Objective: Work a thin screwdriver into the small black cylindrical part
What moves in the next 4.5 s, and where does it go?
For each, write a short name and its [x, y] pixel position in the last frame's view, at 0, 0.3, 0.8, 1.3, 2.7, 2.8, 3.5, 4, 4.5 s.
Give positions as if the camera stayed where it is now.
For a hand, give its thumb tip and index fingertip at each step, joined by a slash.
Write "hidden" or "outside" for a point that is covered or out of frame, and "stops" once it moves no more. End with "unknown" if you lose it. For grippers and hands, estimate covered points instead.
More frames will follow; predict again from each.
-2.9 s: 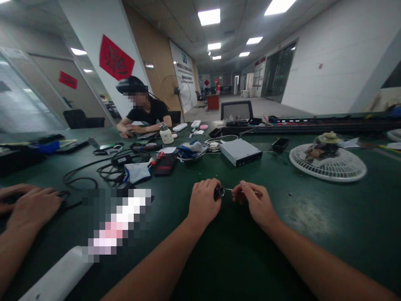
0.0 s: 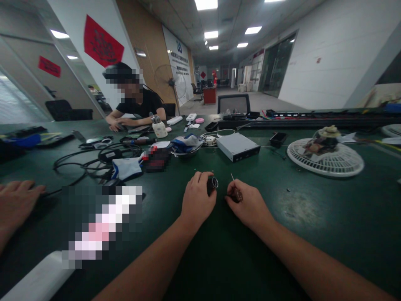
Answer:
small black cylindrical part: [212, 183] [214, 186] [218, 191] [219, 191] [212, 190] stops
thin screwdriver with amber handle: [236, 189] [240, 185] [243, 181] [244, 181] [238, 191] stops
left hand: [210, 187]/[213, 176] [212, 189]/[214, 180] [218, 193]/[219, 188] [219, 194]/[223, 189] [212, 189]/[211, 187] [212, 189]/[211, 187] [215, 190]/[213, 188] stops
right hand: [229, 198]/[228, 195] [232, 192]/[231, 189] [233, 191]/[235, 188] [228, 191]/[236, 189] [234, 180]/[225, 191] [235, 180]/[226, 192] [237, 179]/[228, 190] [235, 180]/[227, 192] [239, 178]/[231, 192]

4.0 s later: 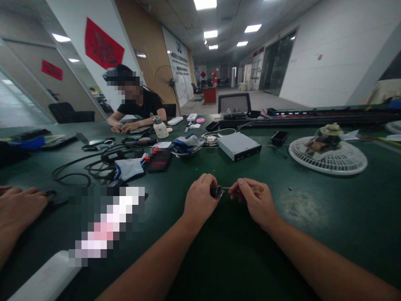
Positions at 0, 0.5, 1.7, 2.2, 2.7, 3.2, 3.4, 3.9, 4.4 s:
thin screwdriver with amber handle: [240, 189] [242, 189] [245, 183] [243, 181] [240, 190] stops
left hand: [216, 190]/[216, 189] [215, 191]/[216, 189] [227, 196]/[229, 188] [218, 191]/[217, 188] [216, 189]/[214, 188] [217, 190]/[215, 189] stops
right hand: [237, 179]/[229, 191] [240, 177]/[233, 191] [229, 191]/[237, 189] [249, 175]/[232, 182] [248, 174]/[230, 192] [246, 175]/[231, 194] stops

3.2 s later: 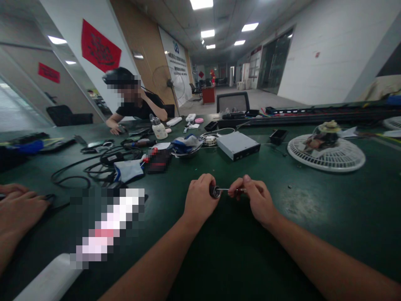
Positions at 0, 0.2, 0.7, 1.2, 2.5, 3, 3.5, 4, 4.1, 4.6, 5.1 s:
left hand: [217, 190]/[214, 189] [218, 190]/[214, 189] [219, 191]/[215, 190] [219, 191]/[215, 189] [222, 192]/[215, 190] stops

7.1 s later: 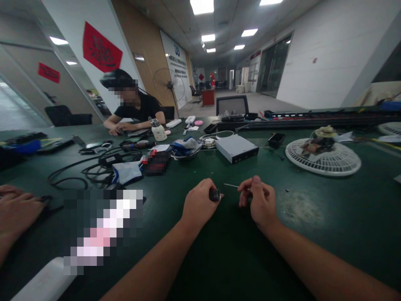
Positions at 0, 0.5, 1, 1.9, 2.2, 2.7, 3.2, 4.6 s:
thin screwdriver with amber handle: [244, 188] [230, 194] [232, 192] [241, 187] [239, 187] [239, 190] [240, 193] [241, 194]
left hand: [219, 195]/[214, 193] [215, 193]/[213, 192] [220, 189]/[215, 189] [221, 197]/[223, 191] [221, 198]/[226, 191] [213, 191]/[214, 184] [213, 192]/[214, 188] [214, 193]/[215, 190]
right hand: [249, 176]/[239, 190] [228, 202]/[223, 199] [226, 204]/[226, 198] [230, 192]/[231, 189] [227, 194]/[230, 189] [246, 180]/[230, 190] [238, 182]/[226, 191] [241, 180]/[234, 197]

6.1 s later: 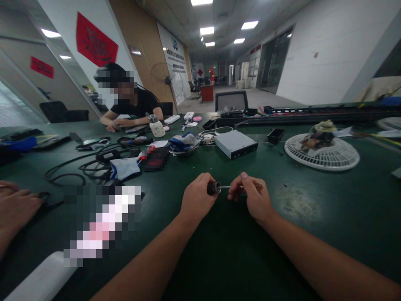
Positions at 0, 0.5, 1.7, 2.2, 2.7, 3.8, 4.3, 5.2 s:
right hand: [240, 172]/[232, 192] [239, 172]/[231, 191] [239, 171]/[231, 191] [238, 172]/[230, 189] [239, 172]/[231, 189] [240, 172]/[231, 191] [237, 174]/[230, 193] [232, 177]/[226, 194]

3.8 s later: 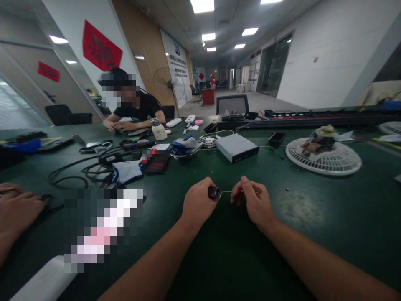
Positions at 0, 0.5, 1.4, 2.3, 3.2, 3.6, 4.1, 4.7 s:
thin screwdriver with amber handle: [240, 191] [238, 192] [237, 194] [238, 192] [242, 189] [239, 187] [231, 195] [237, 191]
left hand: [215, 194]/[214, 192] [214, 194]/[214, 192] [213, 193]/[213, 192] [211, 193]/[214, 193] [209, 192]/[214, 192] [210, 192]/[219, 191] [210, 191]/[216, 184] [211, 191]/[215, 188]
right hand: [241, 177]/[232, 196] [239, 178]/[232, 197] [234, 182]/[228, 198] [236, 180]/[228, 197] [249, 174]/[237, 191] [229, 184]/[228, 190] [230, 205]/[225, 197] [227, 191]/[227, 195]

